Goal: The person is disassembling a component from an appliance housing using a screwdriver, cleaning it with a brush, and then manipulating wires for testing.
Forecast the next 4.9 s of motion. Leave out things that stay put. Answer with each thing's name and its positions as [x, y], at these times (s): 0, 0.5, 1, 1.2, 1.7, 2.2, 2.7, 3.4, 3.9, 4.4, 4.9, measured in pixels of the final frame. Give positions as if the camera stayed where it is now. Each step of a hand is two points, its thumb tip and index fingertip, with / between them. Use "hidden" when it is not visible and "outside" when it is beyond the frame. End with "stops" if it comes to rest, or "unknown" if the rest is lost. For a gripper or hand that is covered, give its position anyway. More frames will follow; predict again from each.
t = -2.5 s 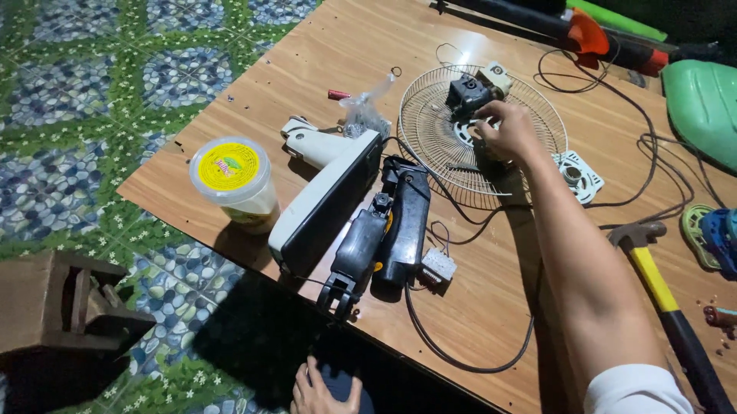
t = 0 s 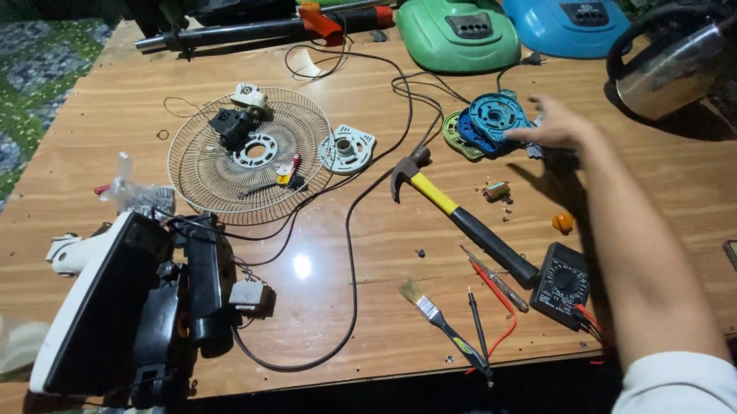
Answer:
small grey transformer with wires: [249, 296] [249, 296] [249, 296] [249, 296] [249, 296] [249, 296] [249, 296] [259, 287] [265, 281] [263, 302] [374, 341]
blue fan motor cover: [496, 117] [485, 125] stops
right hand: [504, 137]/[532, 102] [483, 148]/[492, 127] [487, 175]/[491, 139] [488, 196]/[486, 168] [489, 193]/[483, 178] [346, 290]/[322, 257] [306, 337]/[280, 313] [211, 342]/[208, 279] [269, 297]/[247, 273] [257, 323]/[236, 303] [359, 367]/[356, 337]

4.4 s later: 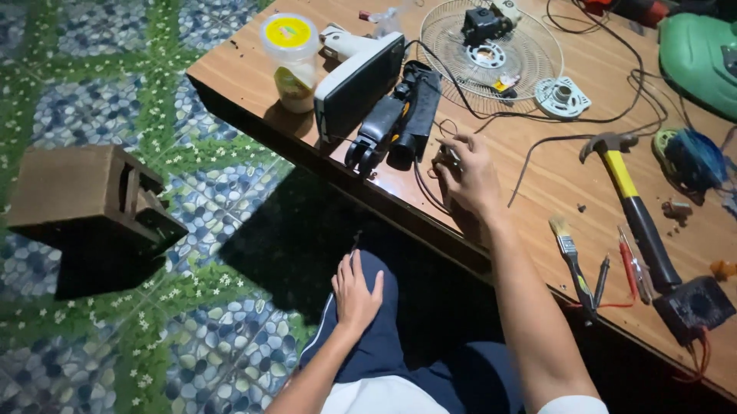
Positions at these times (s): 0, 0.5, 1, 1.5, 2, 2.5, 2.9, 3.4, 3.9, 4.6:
small grey transformer with wires: [450, 156] [532, 227] [524, 243] stops
black test probe with lead: [601, 282] [601, 282] [601, 282] [601, 282] [653, 299] [533, 328] [516, 317] [445, 331] [453, 333] [460, 339]
left hand: [381, 274]/[356, 251] [474, 295]/[454, 240] [529, 282]/[519, 227] [545, 271]/[517, 226] [491, 291]/[488, 271] [532, 350]/[541, 325] [521, 329]/[525, 326] [465, 326]/[443, 336] [468, 323]/[463, 329] [475, 334]/[473, 335]
right hand: [438, 166]/[441, 140] [518, 233]/[543, 206] [542, 264]/[564, 244] [596, 297]/[609, 292] [654, 306]/[661, 305] [544, 348]/[546, 342] [524, 339]/[529, 333] [533, 348]/[541, 364] [524, 348]/[526, 352] [589, 392]/[596, 402]

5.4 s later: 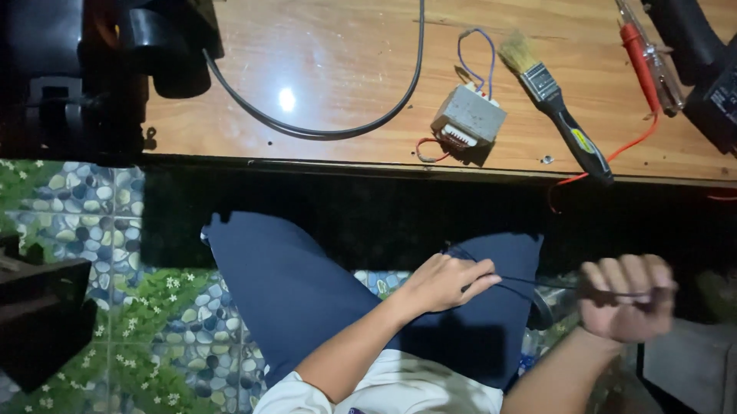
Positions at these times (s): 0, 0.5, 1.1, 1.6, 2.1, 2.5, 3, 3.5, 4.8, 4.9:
black test probe with lead: [465, 283] [441, 275] [453, 253] [410, 259] [430, 266] [434, 267] [431, 257] stops
left hand: [494, 280]/[484, 274] [466, 264]/[454, 261] [473, 266]/[465, 257] [432, 235]/[435, 235] [447, 244]/[452, 275] [453, 242]/[442, 277] [434, 235]/[421, 262] stops
right hand: [664, 287]/[662, 293] outside/[730, 281] [532, 258]/[518, 257] [690, 266]/[657, 273] [486, 251]/[469, 243] [459, 259]/[460, 252] [451, 259]/[450, 256] [443, 258]/[439, 255] stops

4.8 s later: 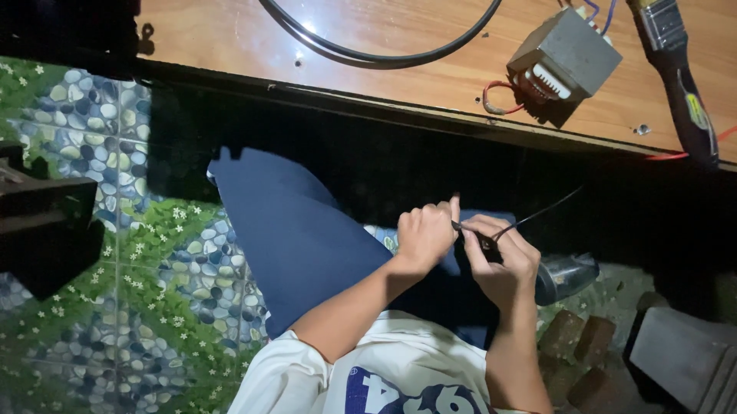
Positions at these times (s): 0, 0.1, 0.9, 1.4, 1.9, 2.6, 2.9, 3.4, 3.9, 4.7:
left hand: [455, 202]/[442, 225] [455, 202]/[442, 225] [484, 204]/[470, 238] [476, 220]/[461, 237] [476, 218]/[459, 237] [470, 209]/[458, 237] [463, 207]/[452, 233] [459, 208]/[450, 230] [459, 207]/[448, 228] [453, 201]/[442, 220]
right hand: [467, 228]/[462, 226] [467, 228]/[464, 226] [476, 226]/[482, 220] [565, 222]/[524, 218] [547, 224]/[511, 244] [513, 239]/[516, 234] [509, 242]/[517, 239] [507, 238]/[516, 238] [504, 238]/[512, 239] [468, 233]/[468, 231]

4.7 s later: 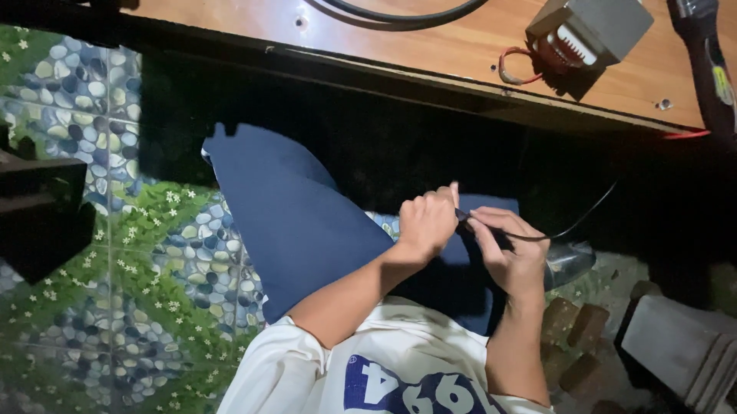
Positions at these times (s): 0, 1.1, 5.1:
black test probe with lead: [461, 215] [441, 208] hidden
left hand: [456, 187]/[444, 207] [438, 187]/[428, 205] [465, 212]/[469, 214]
right hand: [471, 219]/[471, 217] [449, 219]/[446, 209] unknown

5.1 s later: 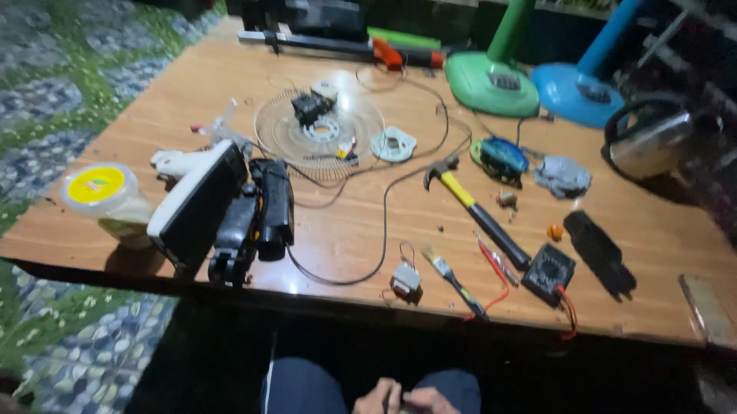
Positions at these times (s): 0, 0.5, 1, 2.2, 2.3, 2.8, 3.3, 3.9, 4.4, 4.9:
black test probe with lead: hidden [381, 411] [388, 406] [386, 380] [387, 377] [385, 388] [374, 391] [375, 394] [374, 389] [373, 396]
red test probe with lead: [492, 261] [492, 261] [492, 261] [441, 332] [429, 347] [397, 369] [391, 367] [391, 366] [390, 362] [381, 362]
left hand: [394, 387]/[400, 393] [389, 401]/outside [397, 399]/[403, 410] [370, 356]/[388, 370] [375, 356]/[390, 371] [375, 356]/[390, 375] [362, 353]/[374, 389] [362, 356]/[376, 390] [360, 352]/[374, 388] [358, 358]/[372, 397]

